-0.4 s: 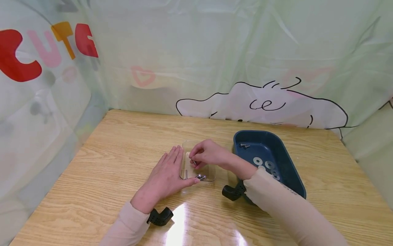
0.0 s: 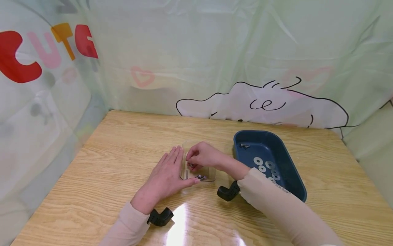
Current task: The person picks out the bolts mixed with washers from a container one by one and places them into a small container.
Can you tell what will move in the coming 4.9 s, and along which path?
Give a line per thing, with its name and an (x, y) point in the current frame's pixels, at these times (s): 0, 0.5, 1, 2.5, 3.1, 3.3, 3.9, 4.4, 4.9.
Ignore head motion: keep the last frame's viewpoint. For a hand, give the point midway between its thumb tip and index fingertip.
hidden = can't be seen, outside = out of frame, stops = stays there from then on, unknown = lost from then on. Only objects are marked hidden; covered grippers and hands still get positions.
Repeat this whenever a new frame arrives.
right hand: (197, 161) (197, 165) (196, 163) (218, 150) (234, 144) (240, 142) (254, 139) (260, 139) (262, 141)

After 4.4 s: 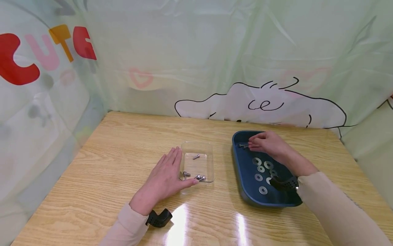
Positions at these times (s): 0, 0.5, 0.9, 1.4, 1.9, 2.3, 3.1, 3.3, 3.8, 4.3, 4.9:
small silver bolt: (246, 146) (246, 146) (246, 146) (241, 149) (239, 150) hidden hidden hidden hidden (238, 161) (239, 158)
right hand: (259, 139) (260, 141) (256, 143) (253, 145) (249, 147) (246, 149) (247, 152) (246, 154) (245, 156) (245, 155) (246, 152)

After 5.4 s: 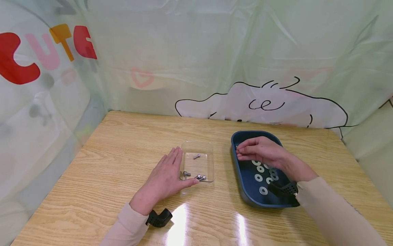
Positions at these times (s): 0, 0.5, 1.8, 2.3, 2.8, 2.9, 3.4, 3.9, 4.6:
small silver bolt: (239, 154) (236, 153) (213, 160) (208, 161) (204, 162) (204, 162) (201, 164) (196, 166) (194, 168)
right hand: (247, 150) (245, 148) (222, 156) (218, 157) (214, 158) (214, 158) (210, 161) (205, 163) (202, 165)

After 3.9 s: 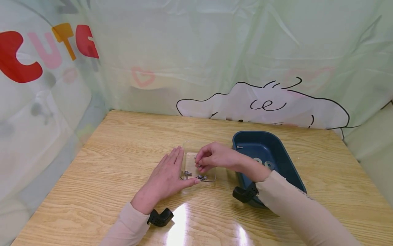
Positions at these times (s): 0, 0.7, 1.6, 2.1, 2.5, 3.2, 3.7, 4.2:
small silver bolt: (198, 165) (196, 168) (208, 171) stops
right hand: (207, 163) (203, 165) (207, 158) (224, 143) (238, 136) (251, 137) (250, 141) (246, 145)

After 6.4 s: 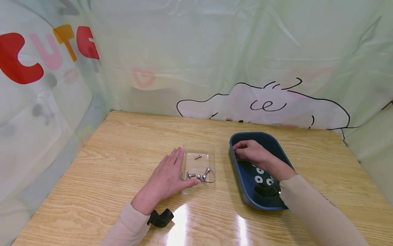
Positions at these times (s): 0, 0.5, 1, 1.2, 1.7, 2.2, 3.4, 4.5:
small silver bolt: hidden (237, 155) (239, 150) (239, 149) (241, 145) (235, 145) (207, 156) (187, 170)
right hand: (241, 149) (244, 150) (245, 146) (246, 145) (246, 141) (241, 142) (213, 154) unknown

